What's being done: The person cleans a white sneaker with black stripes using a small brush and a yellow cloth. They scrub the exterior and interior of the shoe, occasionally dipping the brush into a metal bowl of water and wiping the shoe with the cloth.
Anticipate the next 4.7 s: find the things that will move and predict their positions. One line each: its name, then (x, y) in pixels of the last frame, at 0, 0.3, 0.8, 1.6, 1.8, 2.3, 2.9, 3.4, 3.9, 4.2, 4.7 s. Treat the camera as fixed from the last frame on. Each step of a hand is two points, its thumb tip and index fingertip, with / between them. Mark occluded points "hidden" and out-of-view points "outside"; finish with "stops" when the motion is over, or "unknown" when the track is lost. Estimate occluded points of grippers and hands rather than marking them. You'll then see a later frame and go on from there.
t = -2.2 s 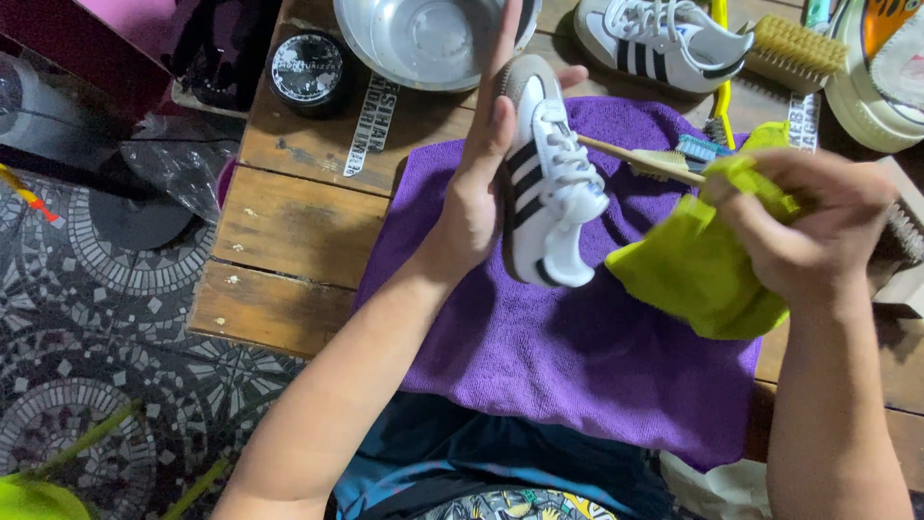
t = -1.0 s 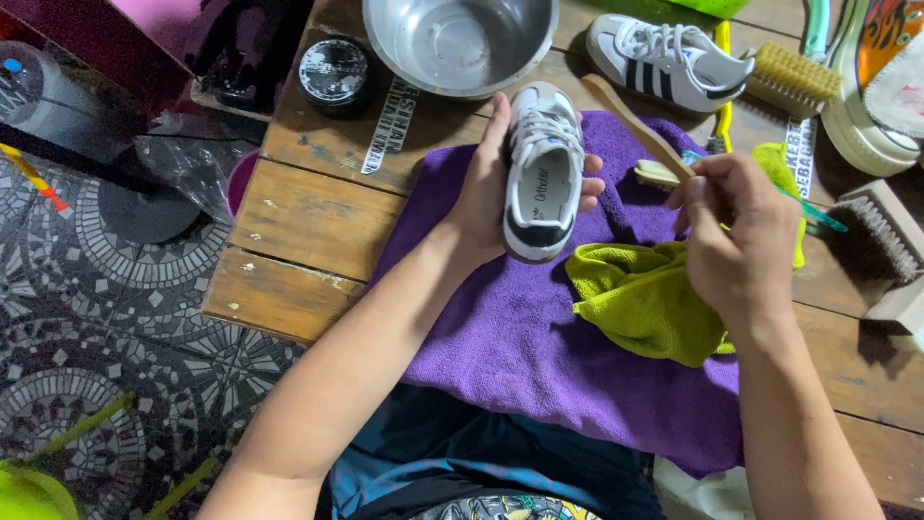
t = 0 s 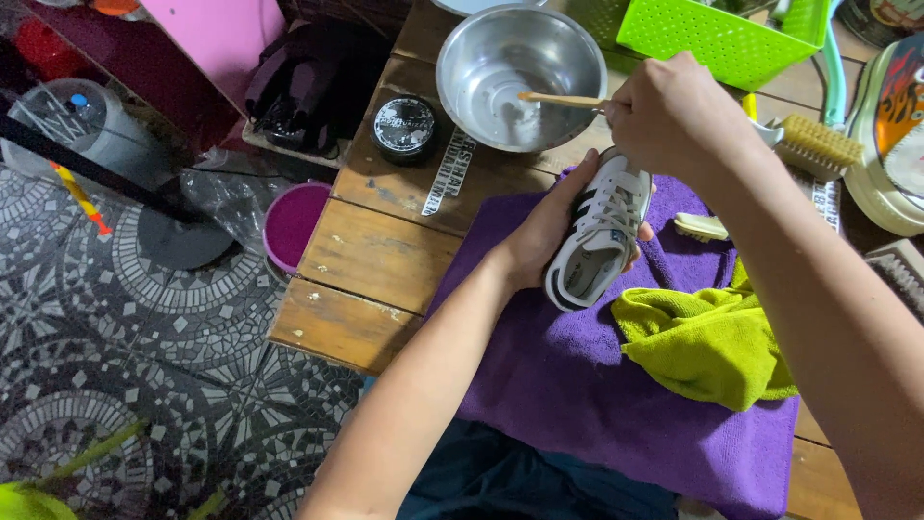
white sneaker with black stripes: (599, 231) (598, 230) (608, 247) (604, 219) (604, 211) (593, 211) (609, 225) (611, 226) (603, 229) stops
wooden toothbrush: (585, 103) (587, 104) (643, 113) (752, 224) (708, 267) (714, 287) (678, 279) (653, 254) (640, 264) (636, 276) (640, 256)
left hand: (594, 150)/(651, 206) (594, 150)/(652, 202) (616, 170)/(664, 222) (578, 149)/(657, 206) (557, 145)/(641, 193) (545, 147)/(625, 180) (564, 155)/(633, 187) (567, 158)/(628, 180) (573, 161)/(627, 190) (577, 163)/(631, 194) (579, 165)/(628, 199)
right hand: (638, 118)/(663, 123) (645, 124)/(664, 129) (690, 138)/(700, 173) (793, 286)/(789, 288) (766, 305)/(748, 293) (765, 328)/(750, 310) (731, 333)/(727, 321) (693, 310)/(687, 326) (696, 342)/(697, 361) (697, 370)/(697, 388) (674, 320)/(684, 341)

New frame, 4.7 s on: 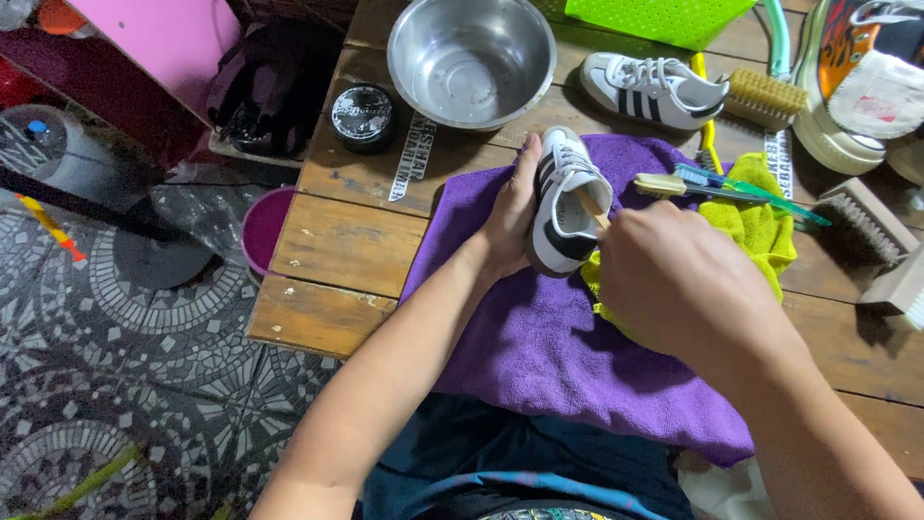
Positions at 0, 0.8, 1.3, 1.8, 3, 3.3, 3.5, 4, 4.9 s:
wooden toothbrush: (595, 214) (594, 234) (592, 237) (602, 224) (604, 233) (594, 243) (600, 220) (604, 238) (609, 257)
right hand: (630, 270)/(642, 289) (629, 281)/(667, 295) (646, 310)/(652, 326) (637, 290)/(645, 304) (619, 261)/(666, 298) (650, 312)/(669, 335) (633, 271)/(635, 270) (651, 296)/(694, 327) (644, 295)/(689, 341)

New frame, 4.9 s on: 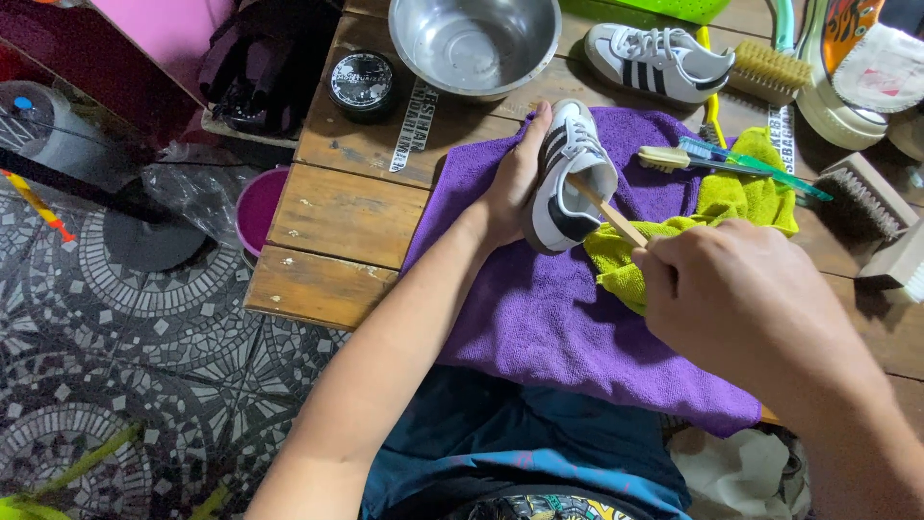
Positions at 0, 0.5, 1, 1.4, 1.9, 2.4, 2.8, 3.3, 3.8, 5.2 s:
wooden toothbrush: (616, 220) (606, 215) (610, 200) (605, 208) (603, 223) (767, 214) (650, 139) (624, 114) stops
yellow cloth: (729, 207) (729, 207) (729, 207) (729, 207) (729, 207) (729, 207) (729, 207) (729, 207) (729, 207) (706, 208)
left hand: (549, 101)/(593, 138) (547, 103)/(589, 146) (548, 105)/(586, 138) (546, 106)/(587, 139) (547, 105)/(583, 136) (532, 99)/(595, 146) (530, 97)/(597, 141) (528, 96)/(594, 122) (534, 98)/(598, 103) (524, 96)/(583, 107)
right hand: (651, 258)/(695, 303) (640, 252)/(683, 303) (641, 250)/(662, 281) (636, 243)/(675, 283) (639, 279)/(676, 323) (823, 257)/(783, 279) (663, 167)/(663, 159) (643, 212)/(567, 177) (550, 240)/(567, 140) (703, 212)/(724, 221)

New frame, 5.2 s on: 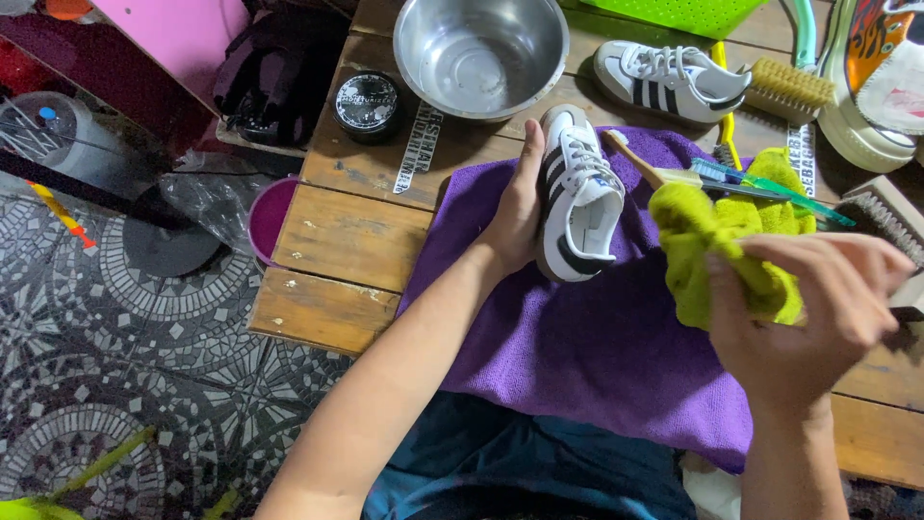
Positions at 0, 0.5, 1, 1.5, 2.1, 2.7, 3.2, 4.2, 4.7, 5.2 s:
wooden toothbrush: (644, 168) (644, 168) (644, 168) (655, 192) (667, 222) (618, 226) (612, 226) (609, 285) (609, 303) (599, 293)
yellow cloth: (718, 253) (683, 240) (672, 263) stops
left hand: (530, 122)/(592, 132) (546, 135)/(557, 112) (521, 114)/(597, 124) (521, 114)/(614, 143) (522, 121)/(575, 120) (525, 124)/(555, 120) (529, 120)/(586, 138) (543, 130)/(569, 123) (558, 139)/(563, 127) (556, 136)/(564, 125)
right hand: (716, 248)/(738, 259) (643, 262)/(639, 249) (673, 160)/(668, 169) (624, 209)/(640, 207) (711, 261)/(708, 257) (645, 245)/(640, 201) (636, 241)/(635, 231) (662, 320)/(634, 286) (641, 342)/(637, 327) (642, 321)/(628, 305)

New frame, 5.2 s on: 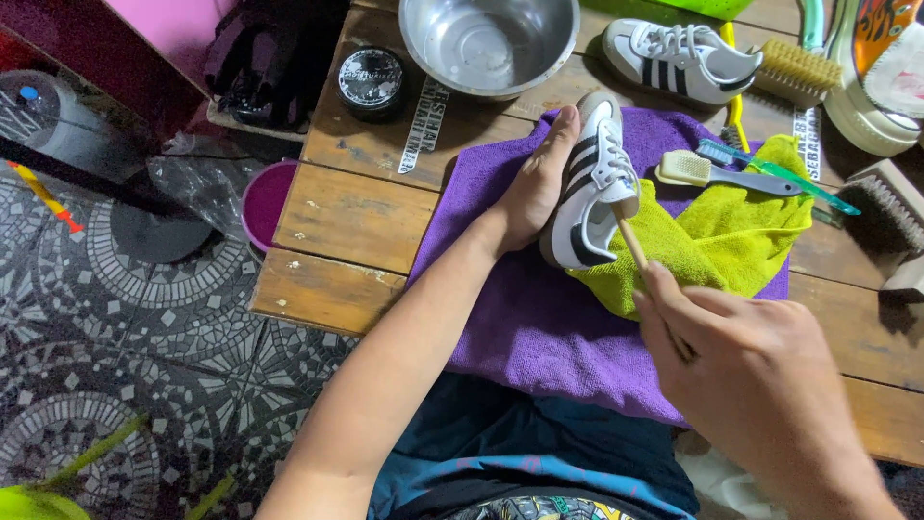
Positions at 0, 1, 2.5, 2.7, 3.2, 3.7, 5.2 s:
white sneaker with black stripes: (589, 181) (589, 176) (586, 144) (586, 144) (589, 148) (586, 150) (572, 149)
wooden toothbrush: (640, 259) (640, 266) (627, 229) (617, 205) (624, 208) (616, 216) (590, 173)
left hand: (569, 114)/(574, 106) (572, 114)/(573, 98) (548, 85)/(576, 65) (544, 83)/(584, 65) (555, 86)/(573, 79) (548, 83)/(594, 91) (547, 86)/(616, 128)
right hand: (657, 300)/(642, 284) (659, 312)/(650, 293) (613, 273)/(632, 253) (597, 246)/(615, 221) (607, 252)/(623, 230) (598, 270)/(615, 240) (567, 253)/(592, 186)

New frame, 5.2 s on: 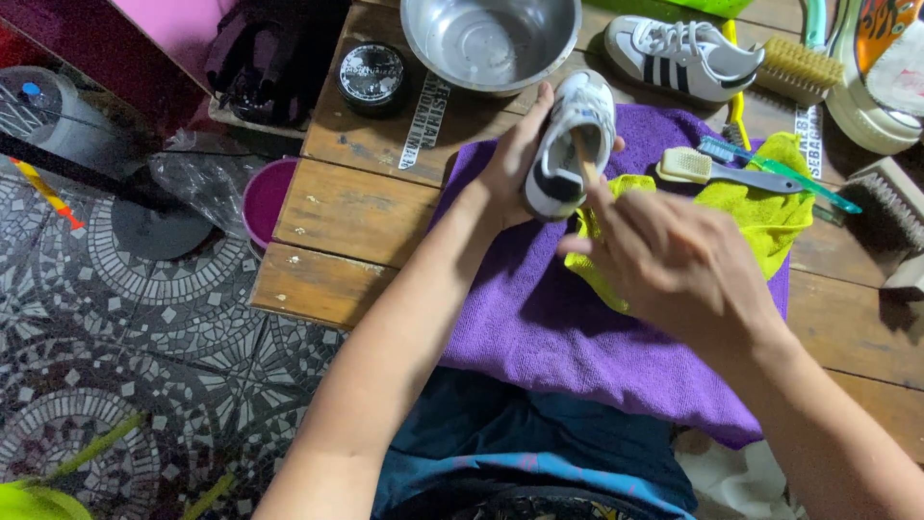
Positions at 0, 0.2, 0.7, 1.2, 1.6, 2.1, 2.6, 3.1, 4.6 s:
white sneaker with black stripes: (570, 144) (566, 144) (576, 145) (574, 150) (572, 153) (573, 143) (571, 147) (579, 154) (589, 163)
wooden toothbrush: (588, 168) (586, 137) (595, 136) (593, 138) (596, 143) (590, 217) (607, 179) (717, 181) (598, 1)
left hand: (545, 81)/(614, 123) (544, 81)/(611, 126) (548, 80)/(591, 127) (550, 83)/(596, 124) (551, 86)/(598, 134) (551, 78)/(628, 76) (545, 78)/(614, 86) (549, 65)/(624, 112) (576, 82)/(629, 108)
right hand: (565, 248)/(589, 181) (563, 213)/(593, 173) (579, 205)/(613, 175) (576, 208)/(598, 159) (593, 200)/(603, 165) (611, 302)/(612, 257) (595, 251)/(595, 193) (735, 174)/(725, 167) (631, 14)/(605, 6)

